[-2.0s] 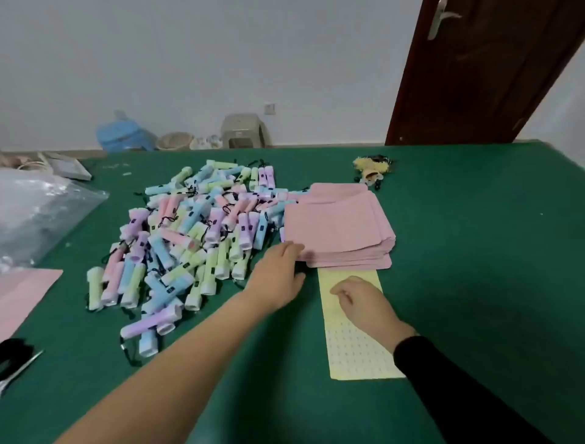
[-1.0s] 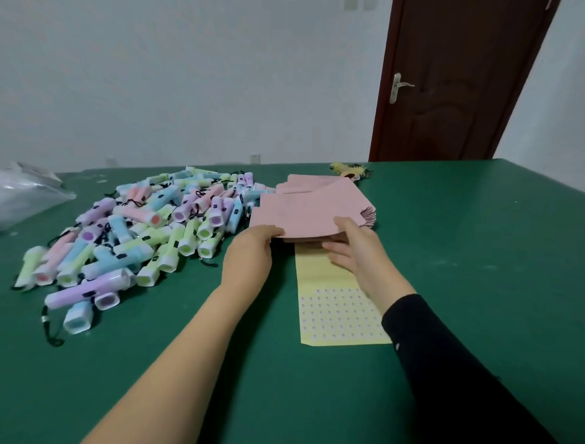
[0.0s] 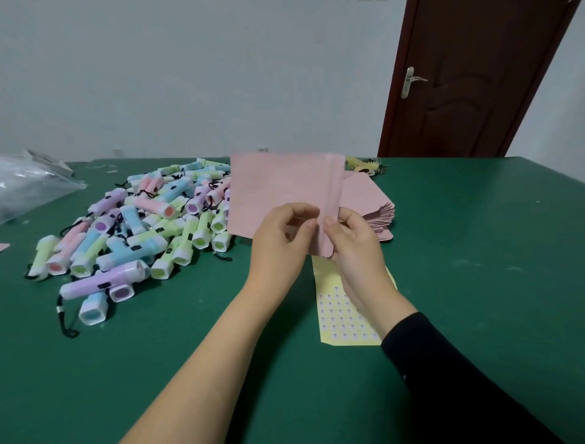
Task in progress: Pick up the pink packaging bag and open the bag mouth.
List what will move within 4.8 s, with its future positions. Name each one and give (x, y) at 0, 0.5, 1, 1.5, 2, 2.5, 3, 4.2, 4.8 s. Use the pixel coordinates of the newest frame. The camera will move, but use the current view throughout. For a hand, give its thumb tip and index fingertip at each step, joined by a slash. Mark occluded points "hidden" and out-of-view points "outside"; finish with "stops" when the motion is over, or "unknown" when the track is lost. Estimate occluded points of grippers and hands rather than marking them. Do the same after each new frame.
pink packaging bag: (285, 200) (310, 200) (248, 197) (246, 197) (254, 193) (252, 193) (253, 193) (294, 198) (297, 204)
left hand: (310, 220)/(320, 211) (305, 222)/(284, 198) (306, 220)/(301, 215) (302, 220)/(302, 215) (303, 220)/(303, 212) (303, 220)/(303, 213) (303, 217)/(303, 213) (305, 232)/(309, 235) (309, 239)/(309, 241)
right hand: (326, 220)/(320, 213) (341, 216)/(336, 209) (312, 232)/(305, 202) (309, 232)/(303, 206) (310, 232)/(306, 205) (310, 230)/(306, 205) (314, 227)/(306, 204) (316, 235)/(313, 251) (316, 244)/(307, 236)

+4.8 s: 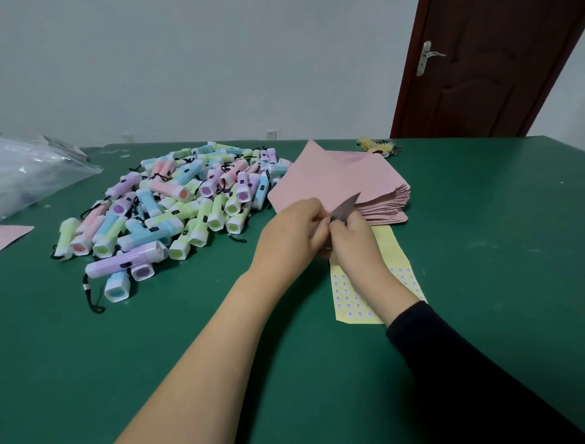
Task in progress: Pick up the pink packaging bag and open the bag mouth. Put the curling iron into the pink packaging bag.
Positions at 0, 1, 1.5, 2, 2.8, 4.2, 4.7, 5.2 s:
pink packaging bag: (312, 185) (315, 184) (309, 177) (315, 177) (300, 194) (205, 186) (211, 179) (262, 176)
left hand: (324, 221)/(324, 222) (333, 221)/(355, 191) (287, 221)/(302, 174) (308, 224)/(324, 175) (321, 191)/(344, 197) (159, 180)/(227, 175) (172, 170)/(239, 166) (217, 165)/(290, 167)
right hand: (330, 225)/(321, 218) (334, 228)/(321, 218) (318, 211)/(320, 235) (327, 214)/(315, 195) (289, 233)/(287, 213) (278, 214)/(268, 201) (254, 181)/(254, 182) (372, 151)/(384, 130)

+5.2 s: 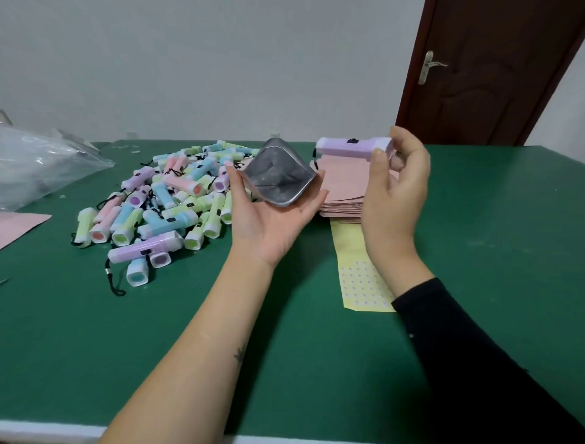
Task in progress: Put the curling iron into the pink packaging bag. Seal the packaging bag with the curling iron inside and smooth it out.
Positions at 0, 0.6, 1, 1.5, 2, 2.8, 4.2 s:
pink packaging bag: (277, 172) (304, 185) (314, 173) (329, 175) (324, 212) (321, 220) (305, 200)
purple flashlight-shaped curling iron: (354, 147) (311, 203) (324, 191) hidden hidden hidden hidden
left hand: (237, 159)/(303, 164) (279, 170)/(329, 173) (276, 156)/(352, 165) (295, 168)/(291, 179) (305, 205)/(306, 205) (316, 209)/(310, 203) (299, 205)/(301, 203)
right hand: (383, 150)/(394, 132) (316, 189)/(314, 194) (371, 199)/(358, 170) (351, 189)/(351, 207) (331, 213)/(331, 204) (324, 213)/(324, 209) (335, 191)/(343, 181)

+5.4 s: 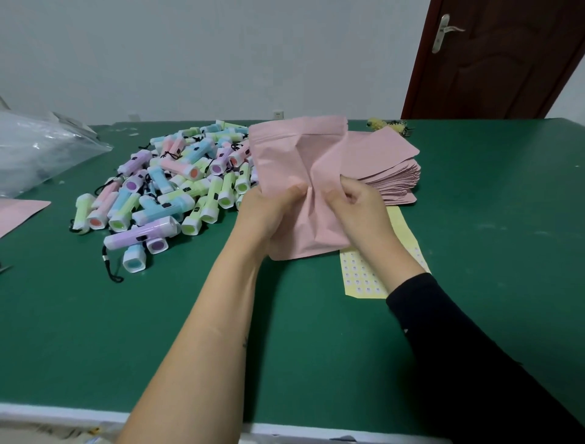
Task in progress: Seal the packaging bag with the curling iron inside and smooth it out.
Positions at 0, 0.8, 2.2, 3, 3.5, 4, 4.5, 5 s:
pink packaging bag: (304, 189) (303, 185) (309, 214) (319, 221) (314, 224) (321, 223) (322, 227) (320, 235)
left hand: (304, 187)/(297, 187) (297, 182)/(293, 180) (307, 199)/(308, 207) (316, 203)/(311, 194) (299, 195)/(294, 185) (278, 185)/(277, 186) (278, 185)/(273, 195) (282, 191)/(277, 200)
right hand: (319, 187)/(316, 192) (330, 186)/(326, 183) (308, 209)/(312, 204) (315, 211)/(315, 207) (310, 210)/(324, 198) (324, 209)/(327, 198) (321, 215)/(323, 206) (314, 221)/(318, 212)

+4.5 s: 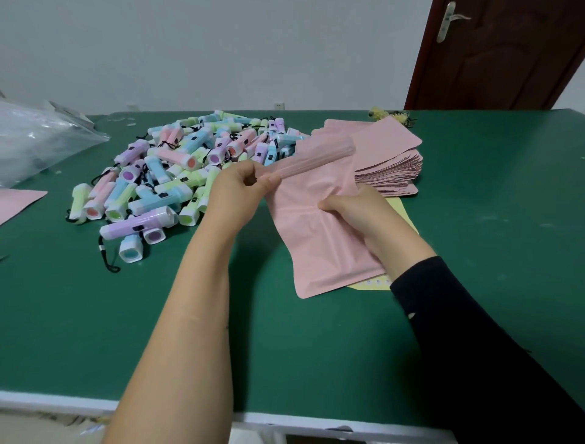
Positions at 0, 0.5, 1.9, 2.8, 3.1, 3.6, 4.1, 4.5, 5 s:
pink packaging bag: (322, 218) (319, 226) (316, 250) (302, 242) (301, 240) (301, 233) (307, 225) (301, 232) (321, 225)
left hand: (277, 175)/(272, 185) (281, 181)/(276, 190) (308, 180)/(306, 188) (300, 176)/(300, 171) (292, 171)/(290, 178) (286, 162)/(296, 166) (265, 160)/(277, 159) (304, 168)/(299, 159) (275, 170)/(268, 187)
right hand: (321, 206)/(323, 197) (313, 212)/(318, 203) (315, 181)/(313, 179) (309, 176)/(314, 164) (313, 172)/(336, 186) (330, 169)/(336, 161) (347, 157)/(362, 181) (330, 166)/(333, 188) (354, 160)/(368, 182)

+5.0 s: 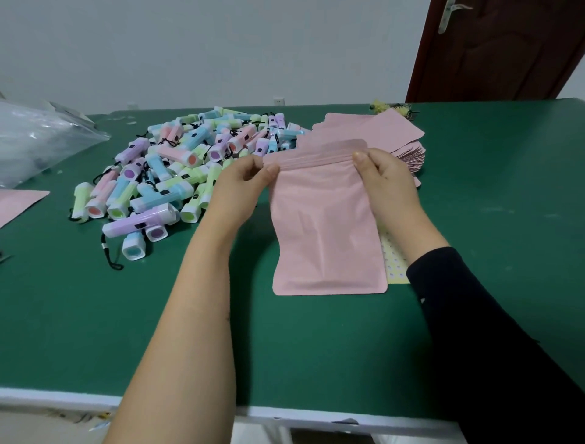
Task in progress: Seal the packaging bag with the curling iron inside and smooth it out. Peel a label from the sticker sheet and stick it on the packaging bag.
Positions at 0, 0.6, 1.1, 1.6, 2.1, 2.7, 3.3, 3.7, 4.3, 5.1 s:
pink packaging bag: (323, 220) (314, 189) (278, 195) (272, 194) (272, 194) (272, 194) (272, 194) (272, 194) (279, 186) (312, 160)
small round label sticker: hidden hidden hidden hidden hidden hidden (361, 227) (363, 202) (324, 190) (341, 164)
left hand: (275, 165)/(269, 183) (294, 178)/(291, 174) (251, 190)/(227, 164) (365, 241)/(359, 217) (361, 236)/(352, 219) (361, 234)/(348, 218) (362, 233)/(350, 217) (364, 227)/(349, 211) (239, 192)/(245, 164) (268, 171)/(272, 152)
right hand: (356, 153)/(370, 175) (329, 187)/(329, 184) (388, 182)/(378, 174) (376, 219)/(370, 212) (360, 227)/(361, 220) (358, 223)/(358, 220) (358, 223)/(358, 223) (363, 199)/(360, 202) (322, 192)/(319, 190) (335, 171)/(338, 164)

